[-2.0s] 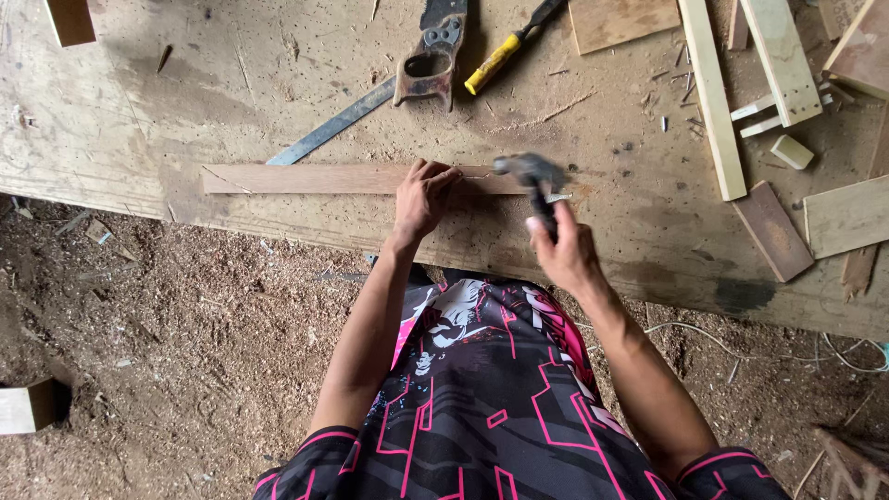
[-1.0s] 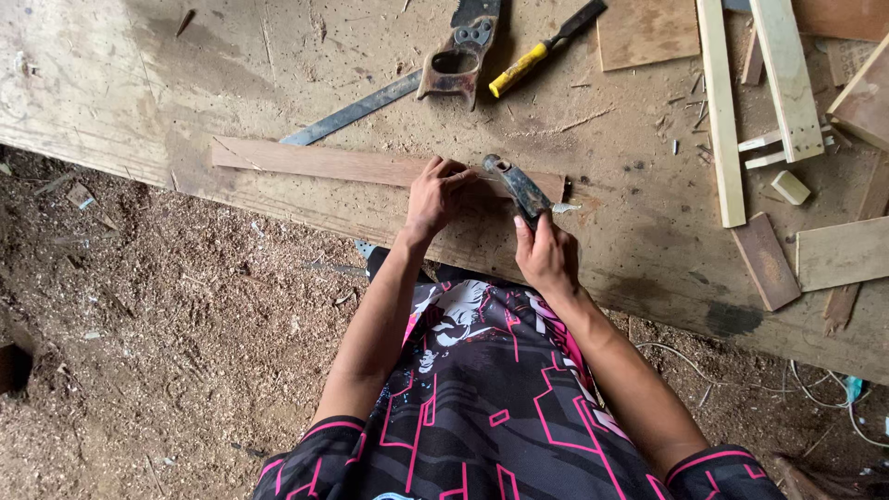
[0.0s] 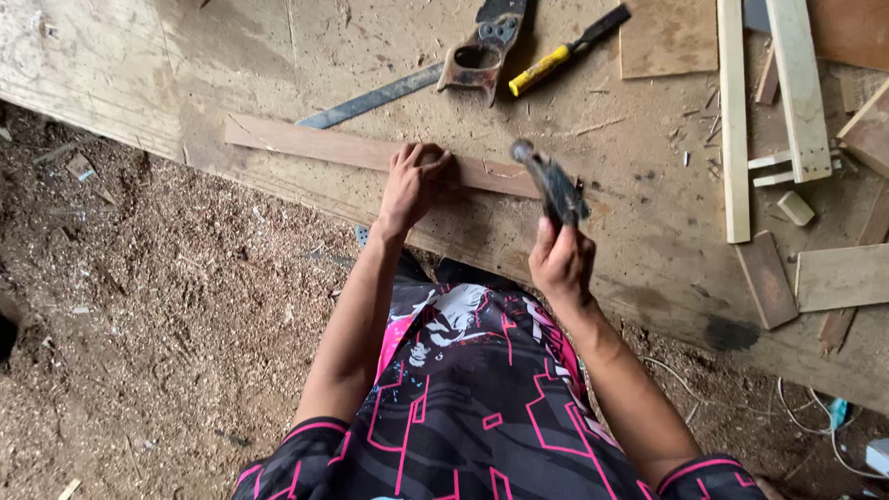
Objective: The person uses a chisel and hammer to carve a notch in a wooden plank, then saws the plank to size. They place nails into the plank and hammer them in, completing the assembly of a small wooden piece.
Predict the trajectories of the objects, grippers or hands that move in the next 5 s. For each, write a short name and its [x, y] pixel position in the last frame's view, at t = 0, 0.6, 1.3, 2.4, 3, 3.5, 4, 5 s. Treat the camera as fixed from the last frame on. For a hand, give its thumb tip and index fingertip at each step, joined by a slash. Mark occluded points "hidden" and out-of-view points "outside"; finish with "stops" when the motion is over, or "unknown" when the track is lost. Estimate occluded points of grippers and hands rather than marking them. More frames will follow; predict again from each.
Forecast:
claw hammer with black handle: [557, 197] [531, 187] [533, 175] [584, 178] [524, 194] [539, 161] [535, 179] [566, 182]
long thin reddish wooden plank: [394, 157] [397, 161] [427, 177] [415, 172] [421, 194] [420, 178] [419, 186] [426, 219]
left hand: [451, 186]/[450, 154] [448, 185]/[446, 151] [474, 174]/[455, 145] [460, 159]/[447, 158] [444, 189]/[459, 158] [441, 187]/[460, 155] [442, 187]/[455, 154] [468, 213]/[452, 182]
right hand: [533, 220]/[541, 213] [528, 208]/[528, 211] [528, 190]/[532, 204] [576, 198]/[569, 208] [526, 212]/[529, 227] [536, 189]/[546, 198] [534, 199]/[536, 210] [559, 199]/[569, 208]

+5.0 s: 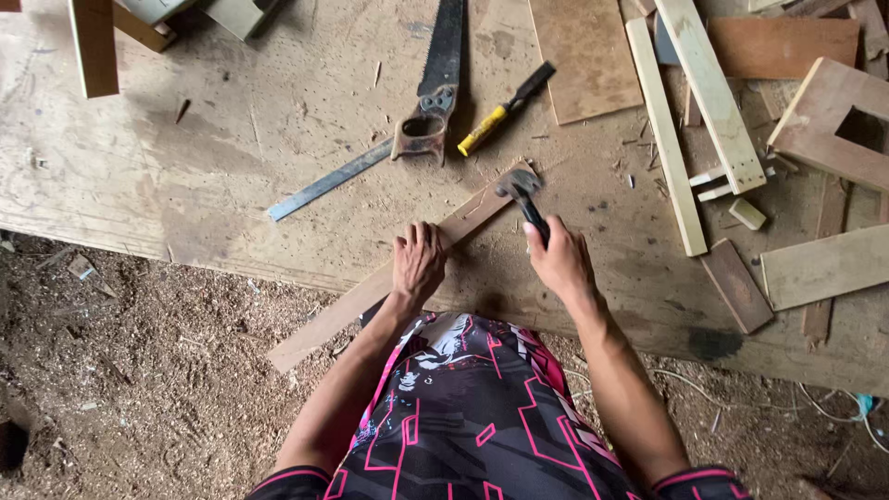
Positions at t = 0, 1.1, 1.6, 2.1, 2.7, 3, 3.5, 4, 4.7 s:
claw hammer with black handle: [529, 208] [609, 229] [608, 251] [608, 259] [626, 259] [623, 259] [619, 253] [542, 253] [519, 258]
long thin reddish wooden plank: [406, 264] [394, 215] [413, 225] [413, 225] [413, 225] [413, 225] [413, 225] [400, 226] [398, 224]
left hand: [446, 251]/[426, 225] [450, 229]/[451, 205] [607, 175]/[618, 165] [615, 142]/[607, 144] [467, 247]/[474, 236] [481, 254]/[484, 244] [478, 239]/[480, 228] stops
right hand: [525, 226]/[537, 232] [598, 240]/[610, 252] [598, 256]/[607, 264] [599, 268]/[602, 281] [615, 263]/[617, 281] [611, 262]/[613, 280] [607, 260]/[605, 273] [541, 271]/[549, 277] [520, 275]/[532, 268]

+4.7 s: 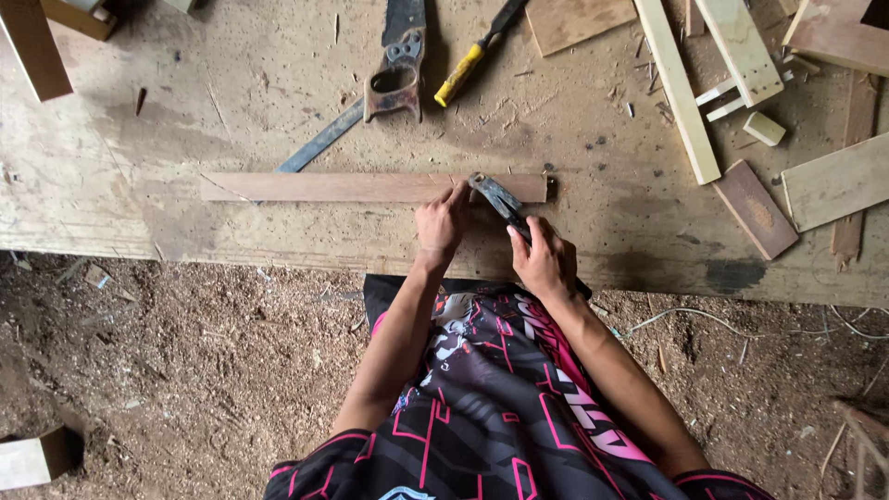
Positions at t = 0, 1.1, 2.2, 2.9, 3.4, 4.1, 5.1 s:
claw hammer with black handle: [508, 211] [519, 202] [488, 171] [553, 143] [557, 132] [566, 188] [609, 233]
long thin reddish wooden plank: [375, 187] [372, 180] [381, 190] [381, 194] [382, 199] [376, 206] [378, 218]
left hand: [465, 199]/[466, 184] [422, 197]/[422, 160] [421, 184]/[413, 154] [425, 187]/[411, 159] [398, 190]/[410, 155] [422, 199]/[402, 174] [637, 89]/[620, 97]
right hand: [511, 229]/[523, 220] [519, 223]/[530, 217] [495, 191]/[502, 189] [530, 177]/[535, 174] [545, 165]/[552, 169] [560, 210]/[569, 217] [589, 234]/[584, 247]

